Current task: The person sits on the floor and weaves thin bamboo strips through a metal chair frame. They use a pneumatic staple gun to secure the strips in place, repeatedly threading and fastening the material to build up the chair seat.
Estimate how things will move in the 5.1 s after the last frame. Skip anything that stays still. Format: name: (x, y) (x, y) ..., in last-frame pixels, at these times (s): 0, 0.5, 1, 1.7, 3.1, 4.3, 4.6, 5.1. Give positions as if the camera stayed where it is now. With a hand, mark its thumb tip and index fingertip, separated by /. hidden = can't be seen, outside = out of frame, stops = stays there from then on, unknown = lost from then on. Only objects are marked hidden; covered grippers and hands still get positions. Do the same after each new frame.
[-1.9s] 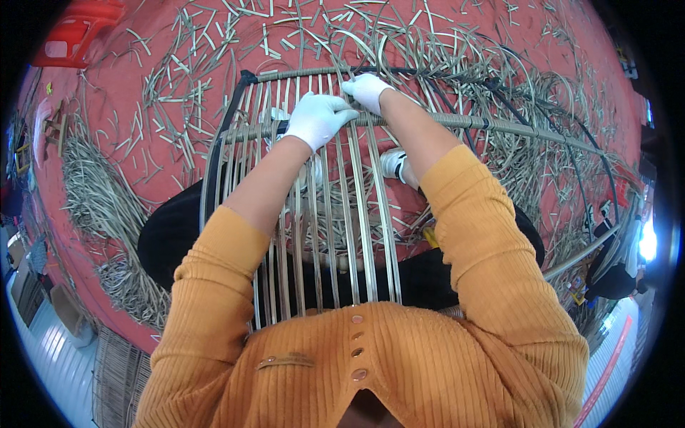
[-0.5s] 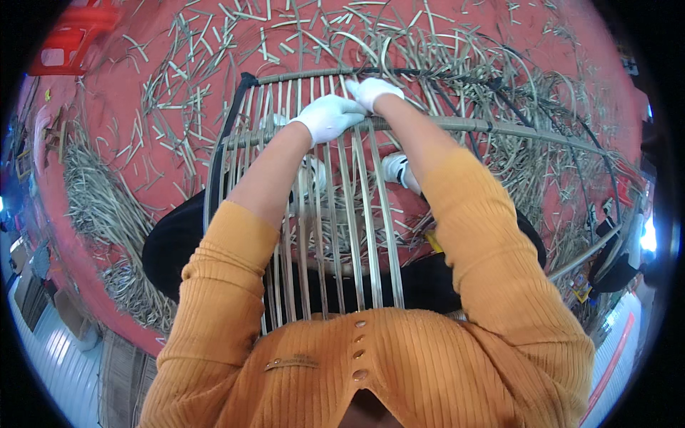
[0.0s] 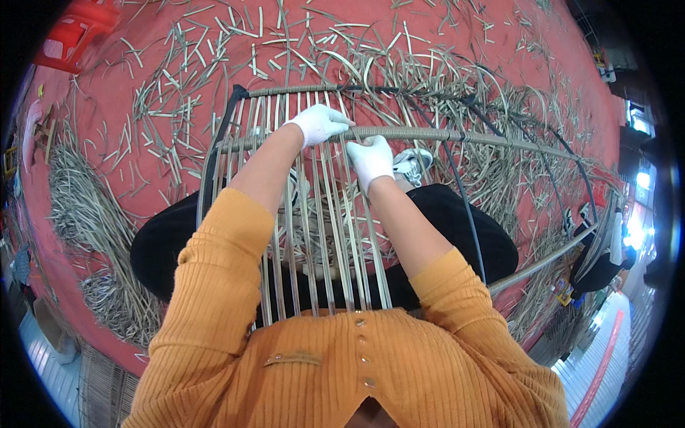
pneumatic staple gun: hidden hidden hidden hidden (458, 131) (397, 104) (393, 104) (469, 153)
thin bamboo strip: (349, 137) (342, 97) (352, 127) (353, 92) (357, 96) (328, 85) (327, 86) hidden
left hand: (345, 129)/(349, 126) (346, 131)/(340, 136) (351, 125)/(344, 127) (347, 117)/(347, 117) (362, 120)/(352, 116) (356, 113)/(356, 116) (349, 115)/(351, 116) (349, 92)/(343, 96)
right hand: (347, 143)/(354, 140) (344, 111)/(347, 112) (345, 144)/(345, 150) (357, 104)/(357, 108) (461, 140)/(461, 142) (396, 106)/(400, 110) (391, 106)/(398, 108) (475, 172)/(479, 183)

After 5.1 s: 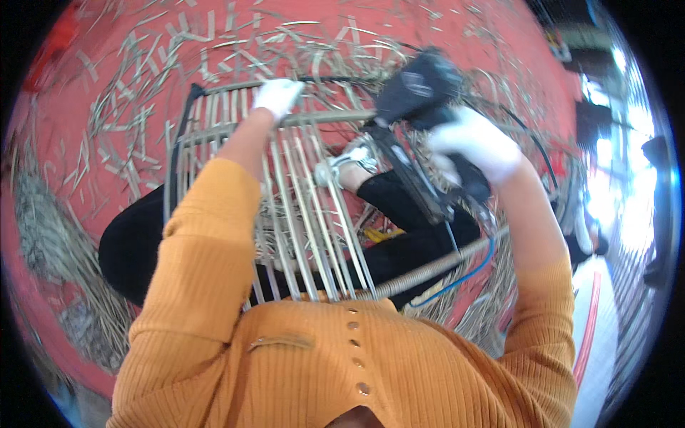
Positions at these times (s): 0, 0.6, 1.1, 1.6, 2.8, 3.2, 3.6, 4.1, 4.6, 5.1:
metal chair frame with woven strips: (342, 155) (380, 161) (388, 152) (370, 36) (296, 72) (288, 65) (290, 63) (295, 62) (288, 59) (298, 71)
pneumatic staple gun: (423, 128) (436, 276) hidden hidden hidden hidden hidden hidden hidden hidden
long thin bamboo strip: hidden hidden hidden hidden (290, 153) (274, 186) (289, 134) (273, 141) (304, 133) (343, 232)
left hand: (301, 87)/(295, 91) (161, 152)/(168, 112) (161, 166)/(178, 138) outside/(149, 7) (271, 172)/(248, 159) (256, 175)/(246, 166) (270, 166)/(262, 155) (268, 167)/(264, 151) (276, 158)/(261, 150) (301, 182)/(297, 162)
right hand: (430, 145)/(436, 155) (419, 290)/(437, 282) (475, 229)/(467, 226) (448, 129)/(442, 129) (301, 133)/(291, 133) (274, 179)/(266, 181) (281, 156)/(285, 154) (280, 122)/(273, 138) (276, 166)/(269, 161) (371, 275)/(367, 273)

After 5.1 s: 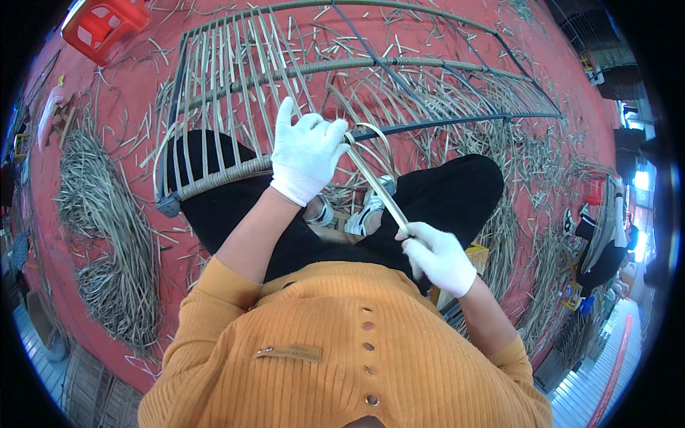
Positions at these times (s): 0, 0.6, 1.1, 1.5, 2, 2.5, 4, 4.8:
metal chair frame with woven strips: (348, 71) (360, 57) (339, 76) (330, 72) (336, 72) (356, 72) stops
long thin bamboo strip: (377, 187) (390, 193) (440, 227) (337, 212) (345, 202) (346, 201) (332, 202) (354, 213)
left hand: (343, 142)/(341, 121) (314, 78)/(309, 65) (309, 149)/(307, 139) (307, 153)/(311, 137) (309, 148)/(311, 143) (298, 134)/(308, 126) (306, 136)/(312, 132) (309, 137)/(311, 133)
right hand: (401, 236)/(397, 237) (461, 296)/(450, 319) (325, 158)/(322, 153) (330, 169)/(315, 183) (305, 160)/(303, 161) (299, 98)/(302, 112) (329, 163)/(324, 154) (433, 333)/(447, 332)

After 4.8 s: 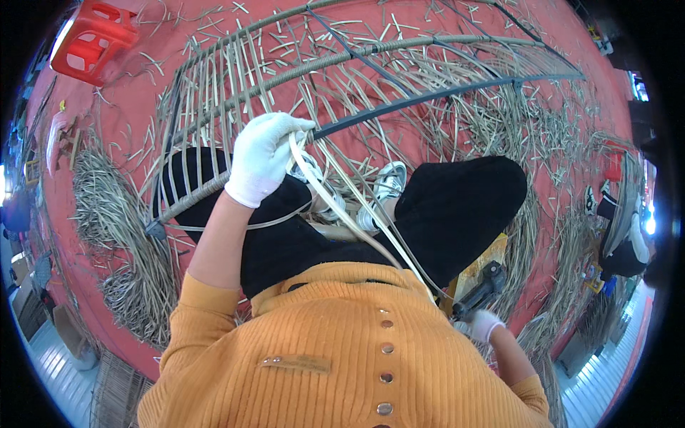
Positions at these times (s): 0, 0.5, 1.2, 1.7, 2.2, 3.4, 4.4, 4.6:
metal chair frame with woven strips: (334, 62) (332, 60) (335, 57) (337, 55) (330, 63) (316, 55) outside (384, 46)
long thin bamboo strip: (359, 209) (322, 214) (323, 208) (319, 207) (367, 161) (331, 129) (418, 130) (464, 111)
left hand: (297, 136)/(299, 133) (297, 135)/(302, 128) (296, 135)/(305, 127) (298, 137)/(299, 135) (293, 103)/(301, 111) (269, 77)/(287, 62) (167, 15)/(171, 31) (177, 60)/(180, 67)
right hand: (449, 326)/(465, 325) (324, 155)/(318, 160) (290, 94)/(301, 100) (311, 147)/(305, 142) (305, 74)/(297, 90) (305, 111)/(315, 120) (383, 70)/(372, 54) (422, 62)/(407, 40)

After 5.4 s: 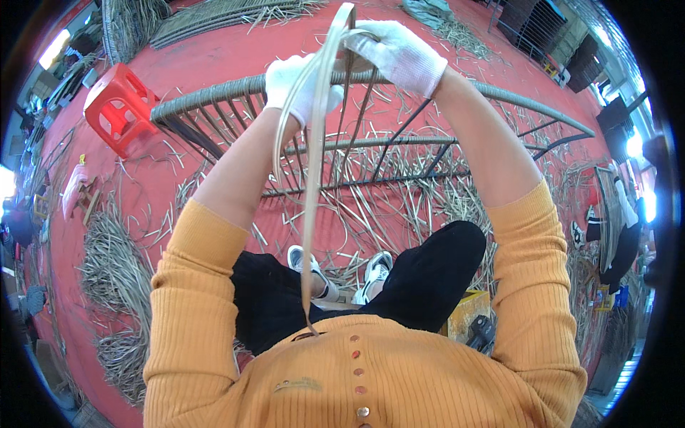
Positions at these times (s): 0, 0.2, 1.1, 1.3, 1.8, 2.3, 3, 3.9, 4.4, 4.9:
metal chair frame with woven strips: (364, 139) (365, 139) (389, 190) (376, 218) (375, 227) stops
long thin bamboo strip: (318, 139) (324, 134) (367, 132) (359, 217) (349, 237) (349, 240) (352, 243) stops
left hand: (329, 89)/(323, 73) (329, 81)/(326, 66) (318, 227)/(333, 187) (334, 321)/(345, 296) (331, 194)/(330, 196) (336, 201)/(334, 201) (339, 202)/(334, 202) (341, 203)/(345, 202) stops
right hand: (344, 41)/(339, 50) (344, 39)/(334, 47) (342, 69)/(340, 82) (335, 164)/(334, 173) (332, 193)/(335, 200) (331, 196)/(335, 203) (330, 185)/(341, 195) (346, 213)/(358, 213) (348, 216)/(351, 214) (343, 222)/(340, 207)

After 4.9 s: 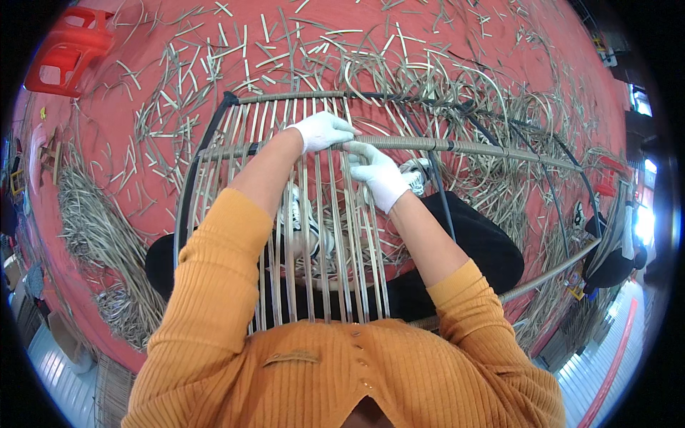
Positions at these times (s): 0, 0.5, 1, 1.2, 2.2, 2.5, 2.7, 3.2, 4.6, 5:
metal chair frame with woven strips: (385, 177) (389, 180) (388, 177) (388, 172) (382, 172) (382, 197) (384, 192) (386, 182) (388, 176) (383, 180)
pneumatic staple gun: (467, 326) (467, 326) (467, 326) (467, 326) (467, 326) (467, 326) (461, 313) (567, 330) (399, 118) (391, 117)
long thin bamboo strip: (362, 193) (362, 190) (361, 185) (360, 184) (345, 189) (337, 211) (341, 212) (366, 202) (375, 193) (373, 196)
left hand: (349, 138)/(356, 135) (350, 138)/(357, 135) (345, 143)/(348, 144) (354, 137)/(344, 139) (350, 131)/(344, 133) (347, 114)/(346, 115) (349, 113)/(346, 117) (364, 123)/(355, 119) (363, 120)/(360, 126) (352, 123)/(350, 124)
right hand: (350, 170)/(345, 144) (353, 162)/(348, 157) (351, 124)/(353, 122) (353, 115)/(355, 113) (355, 122)/(360, 117) (529, 304)/(525, 300) (443, 317)/(450, 321) (567, 333)/(565, 332) (403, 122)/(406, 126) (395, 121)/(400, 124)

